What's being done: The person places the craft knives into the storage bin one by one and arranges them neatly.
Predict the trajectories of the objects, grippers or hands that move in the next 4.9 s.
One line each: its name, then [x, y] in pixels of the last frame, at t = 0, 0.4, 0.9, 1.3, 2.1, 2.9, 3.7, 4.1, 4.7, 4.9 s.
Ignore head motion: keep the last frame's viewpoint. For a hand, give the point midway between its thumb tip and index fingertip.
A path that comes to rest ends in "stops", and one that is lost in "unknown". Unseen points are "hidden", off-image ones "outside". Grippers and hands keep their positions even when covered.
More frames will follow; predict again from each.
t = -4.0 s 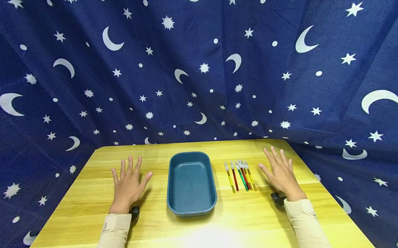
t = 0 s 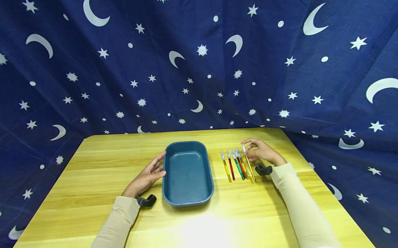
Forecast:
gold craft knife: [249, 163] [243, 164] [231, 165] [220, 164] [192, 165] [176, 168] [171, 175] stops
right hand: [248, 150] [242, 150] [231, 150] [219, 148] [193, 151] [179, 156] [173, 162] [175, 157] [187, 150] [193, 149]

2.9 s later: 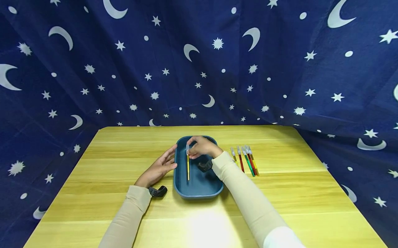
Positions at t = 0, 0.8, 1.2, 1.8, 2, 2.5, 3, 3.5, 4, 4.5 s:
gold craft knife: [188, 163] [182, 169] stops
right hand: [190, 150] [185, 156] [186, 151] [199, 145] [205, 144] [219, 144] [236, 144] [246, 142] [253, 144] [257, 147]

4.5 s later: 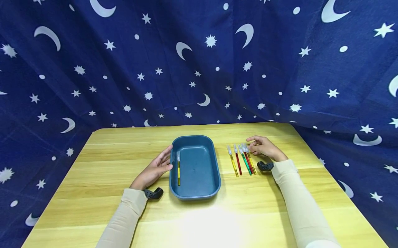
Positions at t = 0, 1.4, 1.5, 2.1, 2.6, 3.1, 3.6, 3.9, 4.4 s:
gold craft knife: [251, 161] [253, 158] [254, 157] [246, 156] [238, 155] [228, 155] [218, 155] [213, 156] [205, 157]
right hand: [253, 145] [255, 145] [256, 144] [249, 142] [240, 140] [230, 139] [220, 140] [214, 141] [204, 143]

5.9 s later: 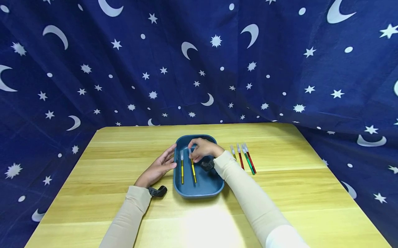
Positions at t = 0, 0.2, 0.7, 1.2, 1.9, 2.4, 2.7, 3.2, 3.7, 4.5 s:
gold craft knife: [193, 166] [191, 166] [186, 167] stops
right hand: [193, 155] [191, 156] [187, 156] [186, 156] [187, 150] [190, 146] [197, 145] [212, 145] [228, 145] [243, 142]

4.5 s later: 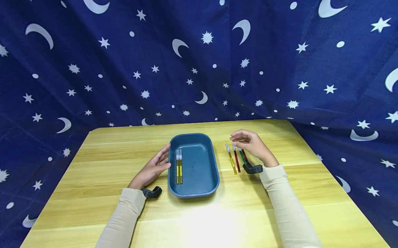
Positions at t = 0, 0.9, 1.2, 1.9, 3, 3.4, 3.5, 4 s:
right hand: [237, 140] [245, 142] [247, 141] [245, 144] [248, 140] [249, 139] [249, 139] [246, 137]

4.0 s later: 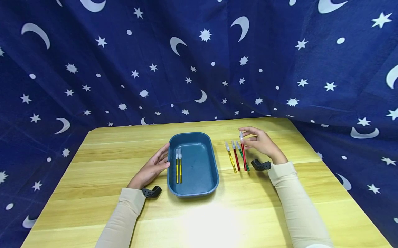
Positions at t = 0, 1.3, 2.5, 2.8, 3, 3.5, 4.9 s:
red craft knife: [243, 152] [222, 155] [198, 157] [194, 158] [192, 159] [189, 161] [182, 166]
right hand: [245, 136] [224, 139] [199, 142] [195, 144] [193, 145] [190, 147] [183, 154]

